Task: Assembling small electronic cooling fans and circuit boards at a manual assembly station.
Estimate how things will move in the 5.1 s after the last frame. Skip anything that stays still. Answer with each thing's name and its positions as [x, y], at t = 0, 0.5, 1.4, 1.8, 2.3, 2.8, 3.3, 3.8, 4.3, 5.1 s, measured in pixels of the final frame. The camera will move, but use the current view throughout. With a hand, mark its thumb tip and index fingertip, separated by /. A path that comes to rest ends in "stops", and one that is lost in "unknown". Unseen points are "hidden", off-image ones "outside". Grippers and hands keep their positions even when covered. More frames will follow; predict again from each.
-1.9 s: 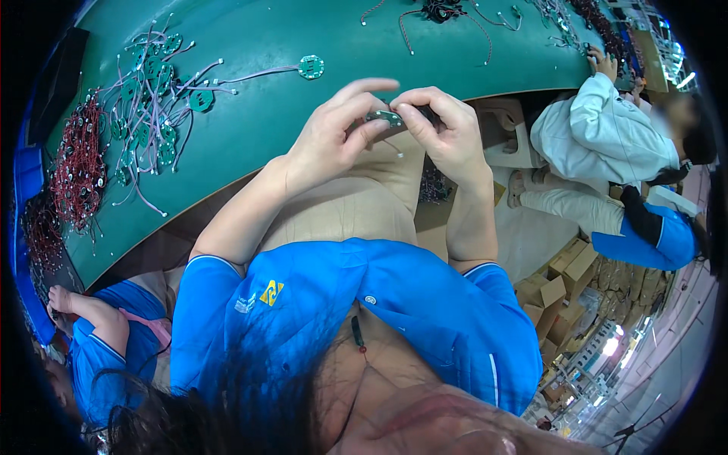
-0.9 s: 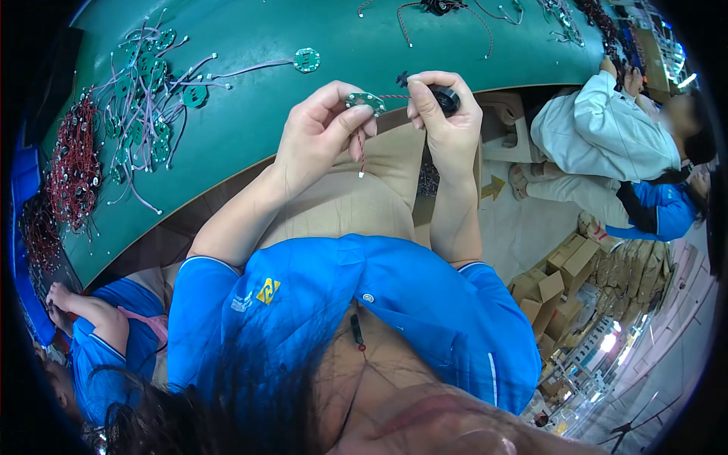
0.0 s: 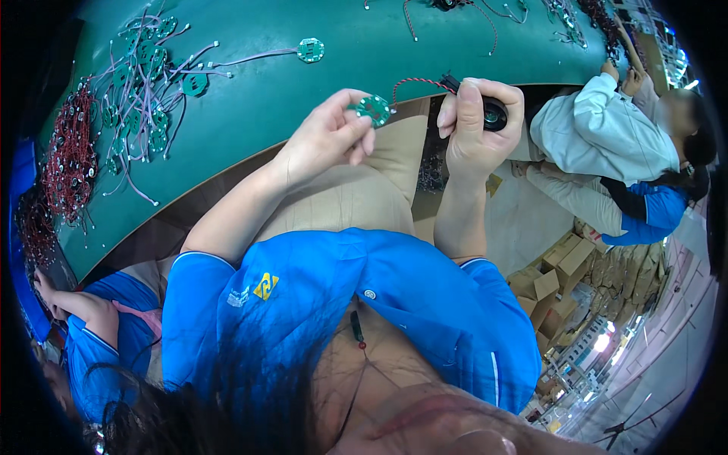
round green circuit board with lilac cable: [374, 110] [382, 125] [370, 111] [354, 109] [364, 98] [368, 89] [373, 93] [372, 93] [368, 98] [354, 100]
small black fan with red twisted wire: [487, 113] [484, 114] [437, 125] [389, 128] [400, 119] [418, 113] [419, 107] [416, 106] [414, 103] [386, 108]
left hand: [368, 116]/[377, 108] [378, 133]/[384, 126] [370, 120]/[379, 99] [364, 120]/[373, 101] [364, 107]/[372, 92] [365, 104]/[375, 85] [371, 113]/[378, 88] [370, 112]/[375, 87] [368, 118]/[374, 90] [348, 117]/[354, 103]
right hand: [463, 88]/[478, 85] [456, 93]/[474, 86] [404, 111]/[419, 104] [369, 115]/[377, 109] [378, 101]/[390, 93] [393, 102]/[396, 96] [399, 91]/[397, 94] [394, 90]/[393, 96] [387, 90]/[390, 95] [372, 103]/[378, 98]

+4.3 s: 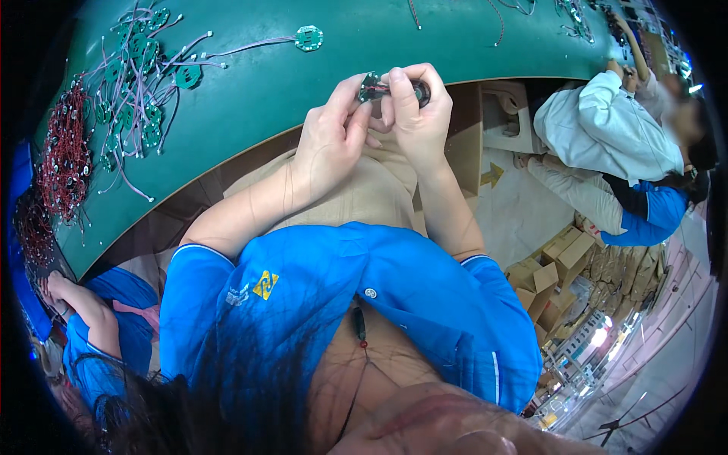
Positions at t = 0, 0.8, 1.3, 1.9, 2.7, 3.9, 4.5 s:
round green circuit board with lilac cable: [369, 88] [354, 89] [348, 94] [348, 117] [346, 81] [348, 72] [352, 80]
small black fan with red twisted wire: [416, 93] [387, 99] [377, 107] [375, 132] [349, 62] [372, 73] [382, 69]
left hand: [369, 108]/[375, 79] [347, 108]/[354, 92] [339, 107]/[343, 108] [356, 137]/[350, 145] [330, 74]/[341, 100] [343, 80]/[347, 105] [349, 87]/[354, 109]
right hand: [388, 79]/[391, 85] [373, 93]/[379, 87] [367, 102]/[367, 90] [363, 106]/[364, 116] [398, 116]/[395, 108] [374, 102]/[383, 95] [397, 77]/[399, 76]

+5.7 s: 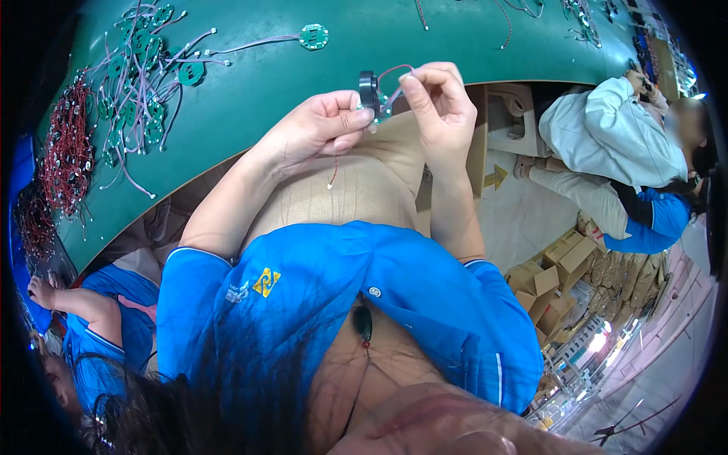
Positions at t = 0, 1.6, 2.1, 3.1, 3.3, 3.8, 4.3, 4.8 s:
round green circuit board with lilac cable: [382, 108] [423, 125] hidden hidden hidden hidden hidden hidden
small black fan with red twisted wire: [369, 91] [436, 136] hidden hidden hidden hidden hidden hidden
round green circuit board with lilac cable: [313, 36] [313, 36] [301, 36] [303, 51] [306, 45] [358, 67] [389, 103] [382, 117]
small black fan with red twisted wire: hidden hidden hidden hidden hidden [449, 29] [424, 91] [413, 96]
left hand: [369, 114]/[368, 125] [388, 123]/[389, 120] [294, 44]/[293, 21] [302, 54]/[301, 40] [305, 55]/[307, 43] [352, 61]/[356, 50] [374, 108]/[387, 101] [378, 129]/[380, 128]
right hand: [402, 85]/[408, 80] [427, 141]/[428, 145] [504, 131]/[507, 134] outside outside [462, 20]/[446, 14] [426, 82]/[410, 87] [404, 113]/[395, 82]

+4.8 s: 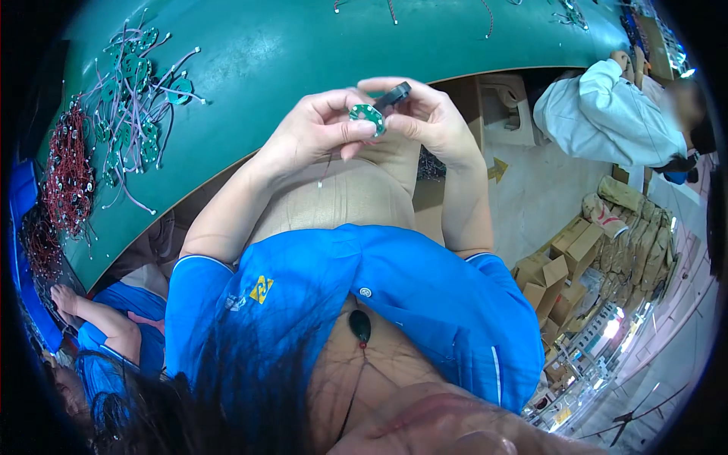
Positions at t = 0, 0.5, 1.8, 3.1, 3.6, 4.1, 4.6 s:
round green circuit board with lilac cable: [366, 119] [323, 84] [341, 87] [326, 75] [330, 77] stops
small black fan with red twisted wire: [394, 96] [482, 99] [424, 116] [422, 140] [414, 137] [402, 116] [410, 106]
left hand: [362, 132]/[365, 130] [329, 91]/[334, 77] [341, 104]/[346, 70] [328, 93]/[325, 56] unknown
right hand: [387, 114]/[375, 83] [444, 88]/[452, 81] [391, 120]/[397, 106] [395, 138]/[399, 112] [391, 140]/[390, 112] [382, 118]/[380, 91] [377, 115]/[376, 96]

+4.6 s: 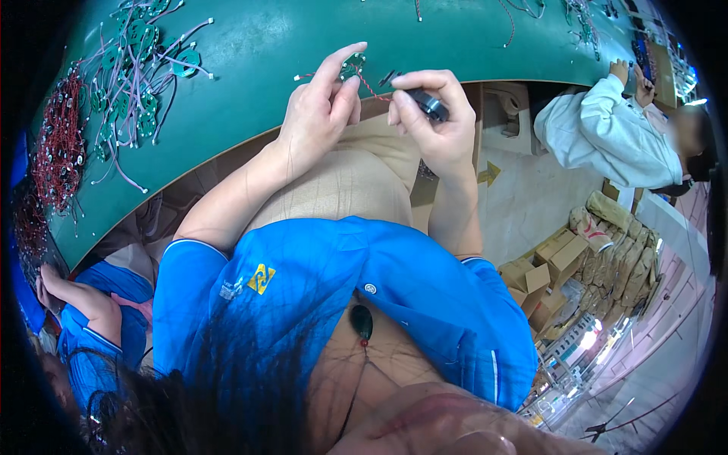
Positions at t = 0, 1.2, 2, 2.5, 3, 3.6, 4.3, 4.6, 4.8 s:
round green circuit board with lilac cable: [351, 67] [369, 81] [346, 77] [332, 75] [343, 118] [338, 87] [323, 87] [303, 75] [334, 61]
small black fan with red twisted wire: [428, 104] hidden hidden [363, 77] [369, 101] [315, 95] [313, 102] [291, 62] [324, 49]
left hand: [351, 84]/[361, 49] [364, 101]/[374, 84] [336, 96]/[345, 77] [327, 91]/[337, 93] [336, 115]/[340, 122] [328, 101]/[329, 107] [299, 83]/[299, 91] [282, 63]/[282, 70] [305, 55]/[309, 63]

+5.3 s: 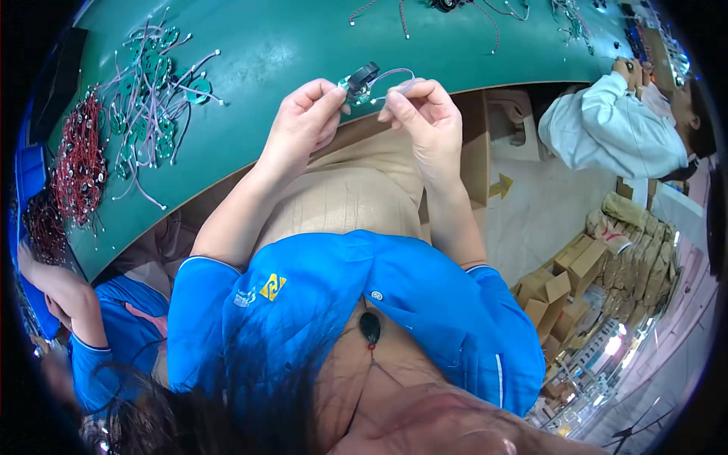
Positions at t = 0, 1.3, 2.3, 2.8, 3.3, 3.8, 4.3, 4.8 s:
round green circuit board with lilac cable: [355, 92] [377, 102] [379, 134] hidden hidden hidden hidden hidden
small black fan with red twisted wire: [363, 76] [348, 69] [418, 126] [498, 152] hidden hidden hidden hidden
round green circuit board with lilac cable: hidden hidden hidden hidden hidden hidden [278, 85] [276, 105]
left hand: [339, 91]/[344, 105] [358, 108]/[366, 124] [371, 128]/[372, 141] [206, 62]/[205, 48] [159, 49]/[154, 35] [150, 39]/[152, 19] [278, 97]/[278, 75] [279, 111]/[286, 95]
right hand: [394, 101]/[400, 98] [375, 113]/[374, 101] [383, 134]/[376, 111] [491, 160]/[494, 150] [465, 101]/[463, 90] [405, 54]/[396, 49] outside outside

